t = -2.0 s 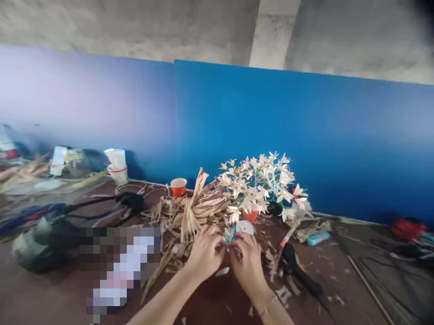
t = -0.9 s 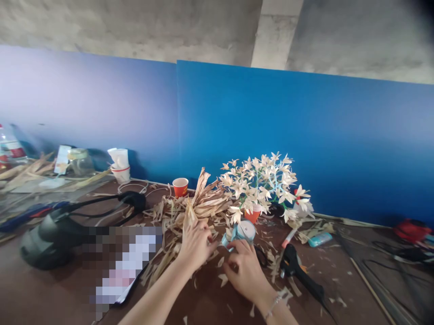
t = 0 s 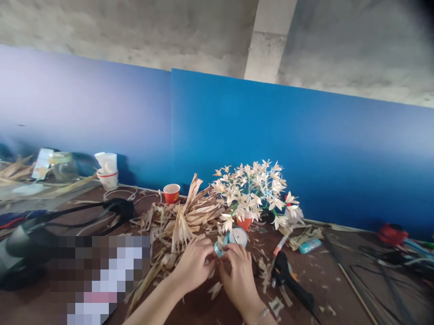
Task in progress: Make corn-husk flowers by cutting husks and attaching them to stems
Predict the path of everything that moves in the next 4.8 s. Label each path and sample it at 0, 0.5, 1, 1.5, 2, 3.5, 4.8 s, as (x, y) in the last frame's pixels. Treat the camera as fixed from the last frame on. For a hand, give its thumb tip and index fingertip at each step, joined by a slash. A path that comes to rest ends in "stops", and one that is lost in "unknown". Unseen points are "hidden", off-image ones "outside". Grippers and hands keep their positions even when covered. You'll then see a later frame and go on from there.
black-handled scissors: hidden hidden hidden hidden (241, 261) (230, 258) (221, 266)
small corn-husk petal: hidden hidden hidden hidden (210, 236) (220, 249) (210, 243)
left hand: (214, 257)/(215, 264) (213, 247)/(215, 255) (208, 247)/(209, 252) (213, 249)/(216, 252) (210, 236)/(209, 243) (224, 253)/(219, 257) (209, 244)/(205, 245)
right hand: (225, 261)/(222, 265) (231, 253)/(229, 247) (232, 253)/(231, 258) (235, 249)/(229, 248) (250, 267)/(245, 257) (228, 254)/(230, 241) (214, 277)/(216, 269)

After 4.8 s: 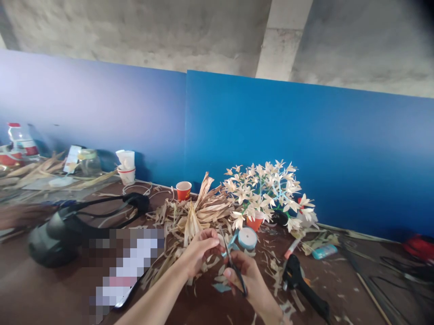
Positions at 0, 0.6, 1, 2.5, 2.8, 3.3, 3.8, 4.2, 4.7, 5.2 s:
small corn-husk petal: (221, 240) (218, 242) (217, 244) (229, 258) (230, 260) (228, 276) stops
left hand: (221, 241)/(216, 242) (217, 243)/(215, 246) (215, 245)/(213, 246) (228, 258)/(229, 262) (228, 255)/(228, 261) (205, 235)/(209, 237) (198, 236)/(204, 236) (206, 245)/(208, 247) (205, 229)/(209, 225) (204, 231)/(210, 219)
right hand: (226, 273)/(227, 267) (224, 273)/(226, 270) (224, 274)/(229, 270) (238, 258)/(234, 261) (241, 259)/(238, 263) (236, 270)/(230, 277) (239, 262)/(235, 268) stops

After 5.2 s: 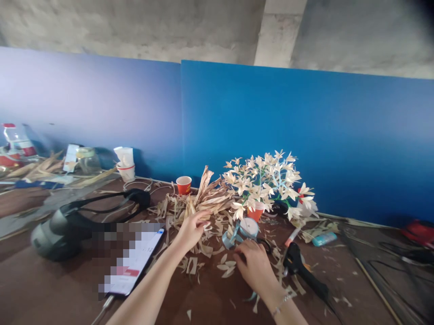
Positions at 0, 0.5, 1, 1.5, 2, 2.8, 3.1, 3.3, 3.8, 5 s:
left hand: (205, 223)/(211, 212) (193, 236)/(204, 238) (192, 213)/(198, 214) (209, 233)/(215, 234) (212, 246)/(218, 250) (218, 236)/(227, 233) (216, 230)/(224, 228) (222, 234)/(229, 234) (199, 210)/(206, 205) (211, 212)/(215, 213)
right hand: (239, 253)/(236, 256) (240, 252)/(234, 252) (240, 253)/(235, 253) (247, 251)/(238, 252) (243, 265)/(234, 264) (273, 233)/(267, 241) (256, 238)/(253, 243) (245, 243)/(245, 254) (245, 243)/(242, 245) (247, 241)/(246, 250)

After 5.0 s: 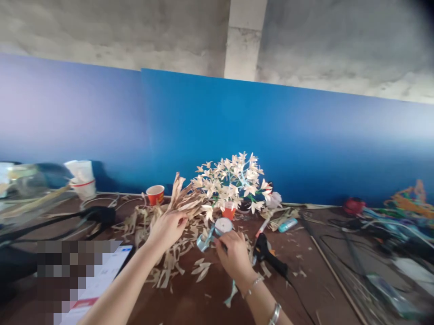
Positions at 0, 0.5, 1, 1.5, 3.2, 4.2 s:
thin corn-husk strip: hidden hidden hidden hidden (112, 207) (209, 236)
wide pale corn-husk piece: hidden (285, 218) (278, 216) (271, 215) (224, 217) hidden
left hand: (185, 219)/(189, 219) (203, 238)/(210, 238) (198, 239)/(206, 238) (146, 217)/(145, 217) (110, 217)/(111, 221) (214, 242)/(214, 240)
right hand: (220, 241)/(220, 249) (257, 222)/(254, 224) unknown

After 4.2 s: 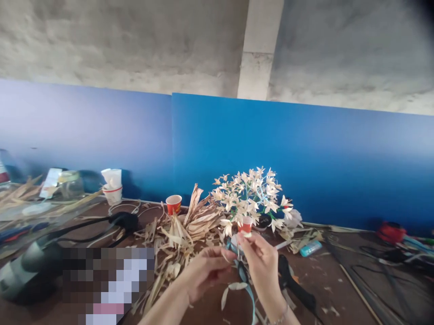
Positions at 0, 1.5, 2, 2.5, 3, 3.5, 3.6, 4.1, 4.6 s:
thin corn-husk strip: (229, 252) (231, 260) (228, 259) (226, 253) (227, 252) (225, 249) (225, 250) (226, 256) (230, 252)
left hand: (234, 258)/(233, 256) (225, 267)/(233, 267) (225, 266)/(233, 261) (218, 247)/(218, 249) (217, 247)/(216, 253) (209, 241)/(209, 245) (212, 242)/(212, 248) (223, 252)/(222, 260) (216, 253)/(218, 240)
right hand: (241, 239)/(238, 242) (232, 260)/(233, 274) (230, 260)/(234, 269) (233, 256)/(234, 262) (237, 253)/(239, 260) (237, 252)/(238, 260) (237, 254)/(236, 257) (232, 263)/(227, 266) (236, 255)/(230, 261)

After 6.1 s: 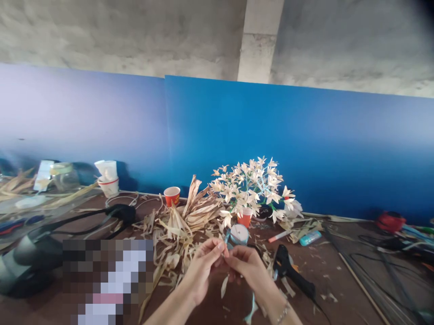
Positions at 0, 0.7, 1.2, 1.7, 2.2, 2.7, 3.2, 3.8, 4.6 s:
thin corn-husk strip: (225, 250) (230, 248) (230, 251) (232, 249) (229, 253) (233, 250) (236, 245) (232, 251) (232, 254)
left hand: (223, 244)/(223, 257) (233, 253)/(237, 250) (232, 253)/(229, 267) (235, 256)/(234, 263) (234, 258)/(233, 265) (233, 257)/(232, 263) (232, 255)/(229, 264) (235, 258)/(234, 264) (238, 260)/(235, 267)
right hand: (226, 252)/(227, 262) (233, 246)/(233, 253) (234, 250)/(235, 259) (235, 248)/(238, 252) (232, 250)/(240, 260) (241, 247)/(235, 249) (245, 240)/(246, 252) (234, 245)/(244, 258) (234, 248)/(241, 261)

